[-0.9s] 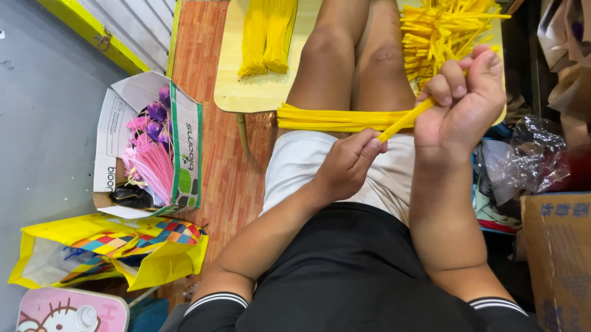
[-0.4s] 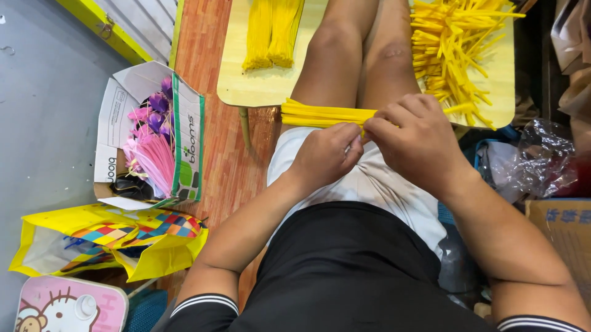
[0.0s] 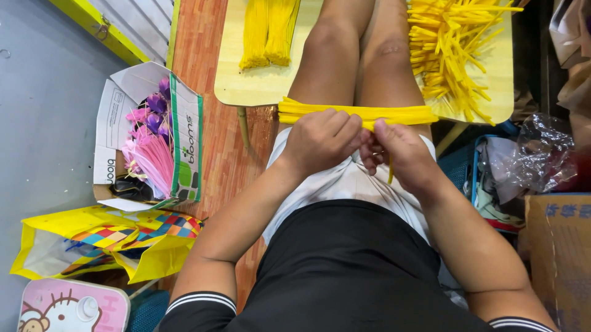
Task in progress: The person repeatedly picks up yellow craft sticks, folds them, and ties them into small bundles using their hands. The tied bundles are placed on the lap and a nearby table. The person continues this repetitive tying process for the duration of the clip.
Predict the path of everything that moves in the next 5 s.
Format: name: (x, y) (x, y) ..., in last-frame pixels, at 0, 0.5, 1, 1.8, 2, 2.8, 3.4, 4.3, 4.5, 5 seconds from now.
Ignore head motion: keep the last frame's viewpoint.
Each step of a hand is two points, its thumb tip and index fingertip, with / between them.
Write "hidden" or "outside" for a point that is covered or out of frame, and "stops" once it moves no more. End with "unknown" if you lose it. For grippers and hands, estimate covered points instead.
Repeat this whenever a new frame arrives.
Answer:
yellow pipe cleaner pair: (384, 152) (396, 171) (375, 144) (376, 146) (377, 140) hidden hidden hidden hidden hidden
left hand: (365, 132)/(356, 124) (368, 157)/(359, 161) (362, 148)/(359, 143) (364, 152)/(358, 148) (366, 155)/(359, 153) (348, 123)/(347, 112) (314, 119)/(315, 115) (316, 128)/(313, 123) (315, 123)/(313, 121) (298, 119)/(281, 99)
right hand: (373, 123)/(362, 143) (372, 155)/(366, 158) (386, 141)/(384, 137) (381, 142)/(378, 144) (369, 147)/(371, 150) unknown

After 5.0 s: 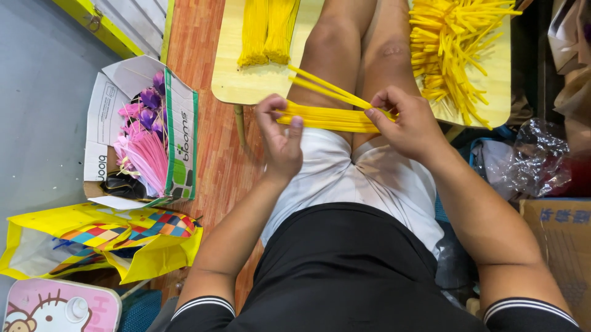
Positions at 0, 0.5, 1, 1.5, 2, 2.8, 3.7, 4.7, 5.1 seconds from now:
yellow pipe cleaner pair: (358, 102) (351, 106) (351, 141) (365, 137) (351, 127) (339, 107) (351, 126) (367, 118) (364, 122)
left hand: (300, 118)/(283, 97) (285, 69)/(315, 68) (269, 37)/(296, 67) (330, 60)/(333, 82) (333, 66)/(349, 74) (323, 56)/(325, 76) (349, 73)/(349, 89) (373, 105)/(383, 114) (366, 103)/(370, 111)
right hand: (371, 114)/(373, 107) (365, 116)/(368, 109) (378, 168)/(351, 161) (398, 135)/(381, 138) (376, 117)/(364, 143) (377, 128)/(362, 115) (374, 133)/(365, 124) (366, 133)/(367, 131) (367, 139)/(359, 138)

